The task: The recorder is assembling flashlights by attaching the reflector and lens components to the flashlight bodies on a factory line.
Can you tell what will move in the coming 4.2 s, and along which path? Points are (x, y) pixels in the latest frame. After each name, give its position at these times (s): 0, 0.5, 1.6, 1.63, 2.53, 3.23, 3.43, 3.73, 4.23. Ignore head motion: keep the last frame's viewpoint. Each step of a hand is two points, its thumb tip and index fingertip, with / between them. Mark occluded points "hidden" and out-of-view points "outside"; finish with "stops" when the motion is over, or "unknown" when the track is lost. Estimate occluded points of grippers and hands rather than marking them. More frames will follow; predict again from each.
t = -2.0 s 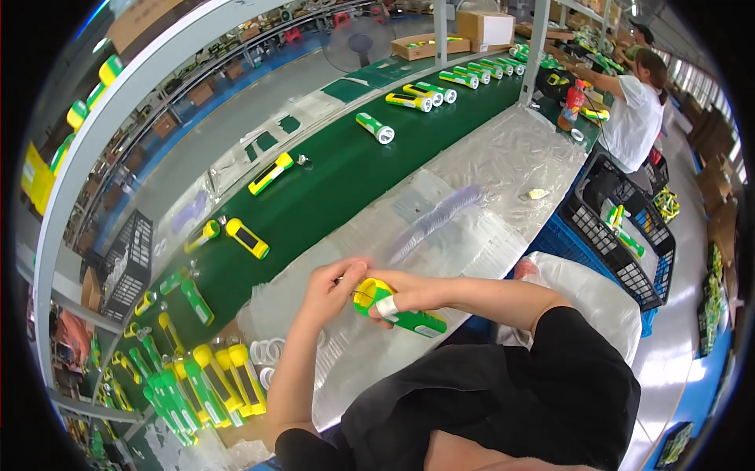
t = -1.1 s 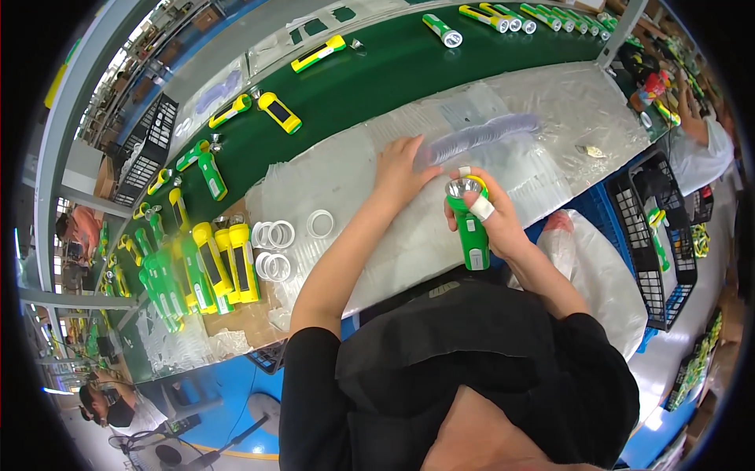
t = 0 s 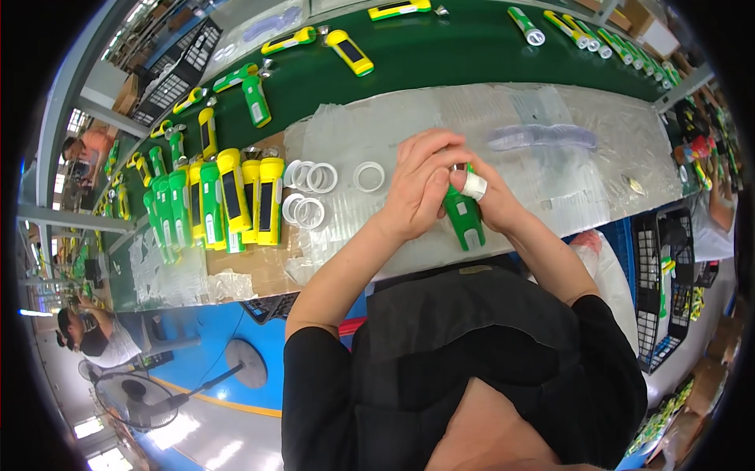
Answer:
green and yellow flashlight: (462, 210) (457, 152) (480, 166) (481, 166) (478, 170) (472, 159) (465, 146) (465, 162) (474, 172)
white plastic ring: (369, 177) (397, 120) (492, 126) (493, 127) (495, 127) (475, 121) (463, 119) (458, 121) (481, 137)
clear plastic lens: (454, 168) (452, 128) hidden hidden hidden hidden hidden hidden hidden
left hand: (446, 176)/(463, 151) (409, 144)/(399, 112) (493, 159)/(487, 130) (492, 159)/(487, 130) (501, 151)/(494, 123) (482, 147)/(472, 117) (475, 143)/(457, 114) (469, 148)/(451, 119) (481, 166)/(478, 137)
right hand: (451, 167)/(435, 160) (447, 132)/(437, 113) (512, 142)/(493, 118) (513, 140)/(495, 119) (500, 146)/(502, 113) (455, 171)/(463, 136) (443, 164)/(457, 137) (471, 157)/(475, 115) (491, 157)/(488, 125)

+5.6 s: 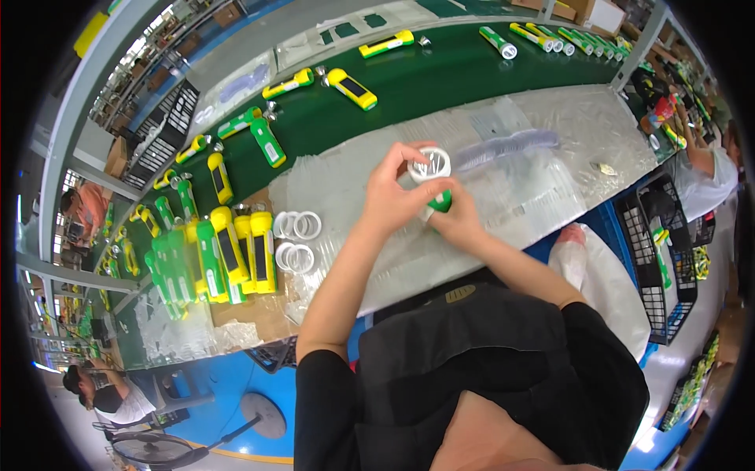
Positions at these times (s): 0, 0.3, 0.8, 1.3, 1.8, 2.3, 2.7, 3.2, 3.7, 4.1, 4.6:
green and yellow flashlight: (438, 191) (474, 263) (463, 48) (483, 46) stops
green and yellow flashlight: (387, 45) (387, 45) (392, 42) (432, 68) (451, 209) (451, 245) (495, 219) (458, 237) (414, 254) (414, 199) (425, 199)
white plastic ring: (429, 164) (475, 249) (464, 60) (484, 56) stops
white plastic ring: (300, 258) (300, 258) (300, 258) (300, 258) (300, 258) (300, 258) (300, 258) (300, 258) (300, 258) (298, 262) (403, 165)
clear plastic lens: hidden hidden hidden hidden hidden hidden (446, 167) (446, 206) (399, 218) (408, 172) hidden
left hand: (446, 179)/(425, 163) (498, 272)/(495, 233) (391, 56)/(381, 32) (428, 96)/(414, 81) (424, 149)/(424, 132) (441, 200)/(463, 199) (456, 171)/(447, 147) (438, 217)/(448, 188) (394, 225)/(406, 197) (312, 267)/(294, 237) (413, 192)/(407, 166)
right hand: (414, 212)/(428, 179) (470, 277)/(430, 237) (479, 60)/(455, 45) (447, 68)/(450, 72) (454, 201)/(421, 193) (436, 216)/(421, 199) (496, 187)/(476, 176) (450, 211)/(430, 194) (400, 213)/(386, 206) (405, 181)/(392, 163) (405, 188)/(400, 159)

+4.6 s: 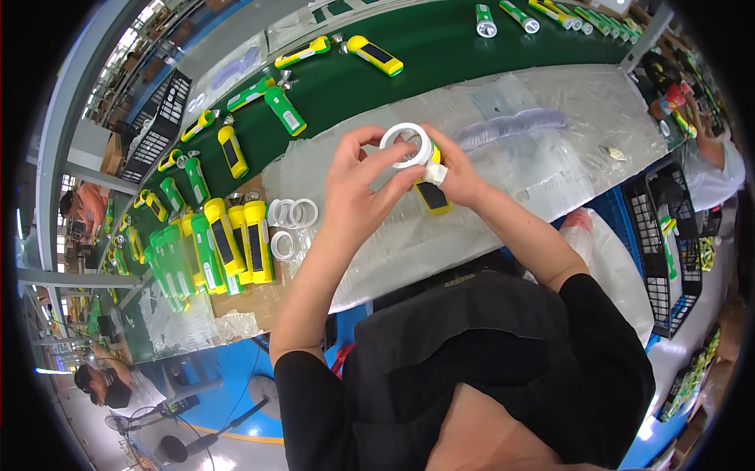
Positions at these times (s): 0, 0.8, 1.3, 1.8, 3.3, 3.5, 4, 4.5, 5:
green and yellow flashlight: (429, 180) (467, 185) (469, 189) (473, 196) (451, 179) (438, 188) (362, 75) (345, 51) (362, 56)
green and yellow flashlight: (374, 55) (374, 55) (374, 55) (374, 55) (374, 55) (374, 55) (399, 42) (412, 45) (448, 141)
white plastic ring: (405, 145) (457, 152) (462, 152) (474, 164) (451, 141) (426, 165) (340, 75) (346, 71) (364, 71)
left hand: (417, 174)/(409, 145) (454, 182)/(451, 151) (462, 177)/(461, 151) (470, 184)/(471, 157) (454, 167)/(452, 141) (451, 175)/(433, 152) (365, 69)/(352, 61) (383, 61)/(376, 60) (398, 113)/(410, 113)
right hand: (408, 168)/(402, 137) (464, 173)/(454, 142) (461, 172)/(471, 148) (482, 176)/(474, 149) (448, 173)/(456, 133) (419, 211)/(430, 181) (398, 63)/(408, 51) (412, 61)/(416, 33) (436, 158)/(444, 112)

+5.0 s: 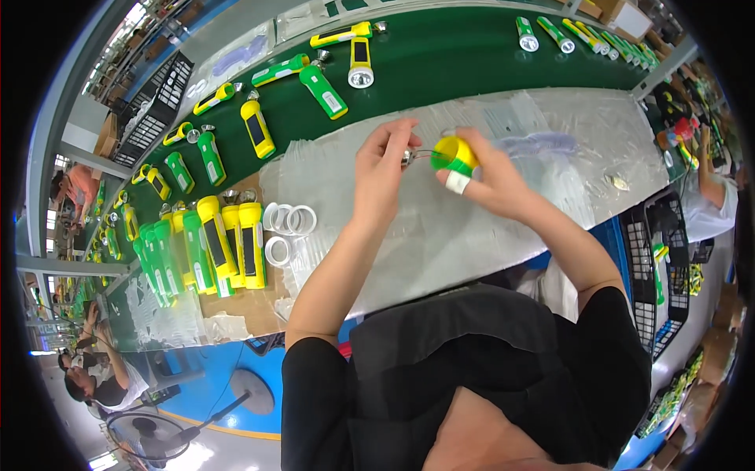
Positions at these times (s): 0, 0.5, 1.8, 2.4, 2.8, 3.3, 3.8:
green and yellow flashlight: (455, 160) (478, 234) (432, 260) (429, 191) (429, 194) (440, 197) (450, 201)
white plastic ring: (278, 251) (278, 251) (278, 251) (274, 250) (411, 165) (429, 171) (460, 164)
clear plastic lens: hidden hidden (421, 219) (430, 159) hidden hidden hidden
left hand: (405, 126)/(417, 126) (474, 186)/(477, 162) (414, 231)/(430, 203) (288, 250)/(274, 226) (420, 194)/(410, 172) (436, 204)/(435, 170) (465, 194)/(461, 163)
right hand: (441, 175)/(452, 127) (470, 194)/(452, 180) (419, 225)/(404, 201) (434, 171)/(418, 144) (419, 179)/(410, 148) (448, 187)/(433, 129) (483, 175)/(459, 151)

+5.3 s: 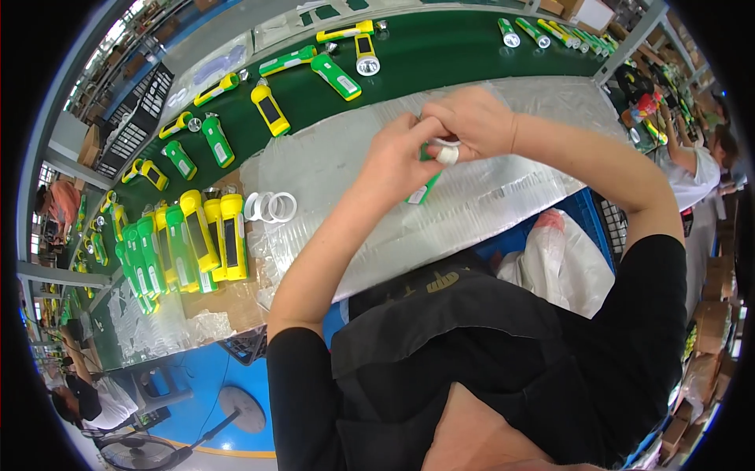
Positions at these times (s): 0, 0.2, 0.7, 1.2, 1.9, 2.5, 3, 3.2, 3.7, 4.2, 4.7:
green and yellow flashlight: (427, 172) (423, 170) (422, 174) (430, 171) (422, 159) (338, 77) (330, 65) (337, 66) stops
green and yellow flashlight: (344, 32) (344, 32) (344, 32) (344, 32) (344, 32) (344, 32) (364, 16) (377, 1) (421, 39) (452, 193) (478, 194)
white plastic ring: (441, 141) (435, 132) (430, 136) (439, 129) (415, 129) (310, 71) (337, 84) (343, 81) stops
left hand: (451, 161)/(448, 135) (445, 151)/(439, 128) (440, 152)/(432, 129) (451, 153)/(442, 129) (429, 145)/(414, 127) (336, 73)/(322, 56) (338, 85)/(329, 75) (343, 61)/(330, 43) (413, 127)/(388, 96) (393, 157)/(403, 149) (448, 196)/(461, 169)
right hand: (433, 147)/(434, 118) (418, 130)/(436, 109) (421, 135)/(436, 112) (441, 132)/(458, 109) (406, 183)/(413, 156) (389, 69)/(388, 66) (385, 33)/(378, 22) (407, 17)/(392, 8) (444, 109)/(440, 86) (442, 201)/(407, 183) (436, 200)/(422, 181)

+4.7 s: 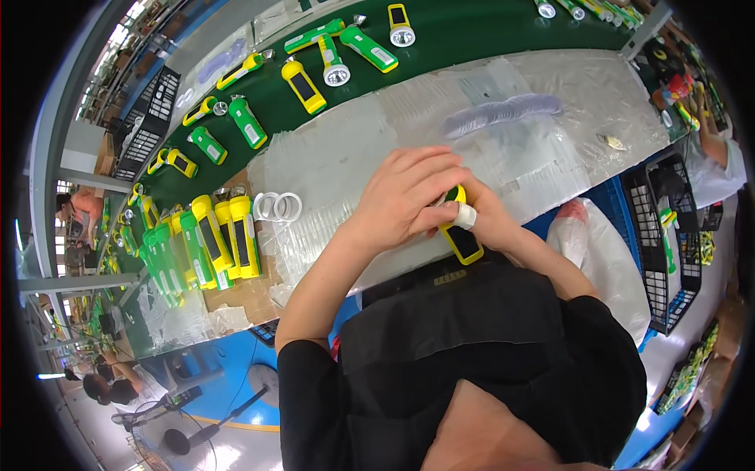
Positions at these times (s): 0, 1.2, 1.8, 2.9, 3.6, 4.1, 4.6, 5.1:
green and yellow flashlight: (459, 227) (431, 223) (379, 228) (394, 169) (409, 181) (410, 180) (410, 183) (419, 170)
white plastic ring: (288, 206) (288, 206) (288, 206) (364, 135) (418, 131) (421, 129) (422, 131) (428, 123)
clear plastic lens: hidden (417, 187) (368, 192) hidden hidden hidden hidden hidden
left hand: (450, 199)/(465, 169) (402, 201)/(418, 172) (354, 203)/(373, 171) (384, 169)/(368, 138) (431, 168)/(417, 134) (436, 159)/(420, 132) stops
right hand: (439, 201)/(427, 177) (415, 197)/(400, 182) (365, 200)/(353, 191) (380, 156)/(365, 132) (442, 147)/(418, 113) (431, 138)/(436, 109) (427, 135)/(447, 104) (422, 143)/(433, 109)

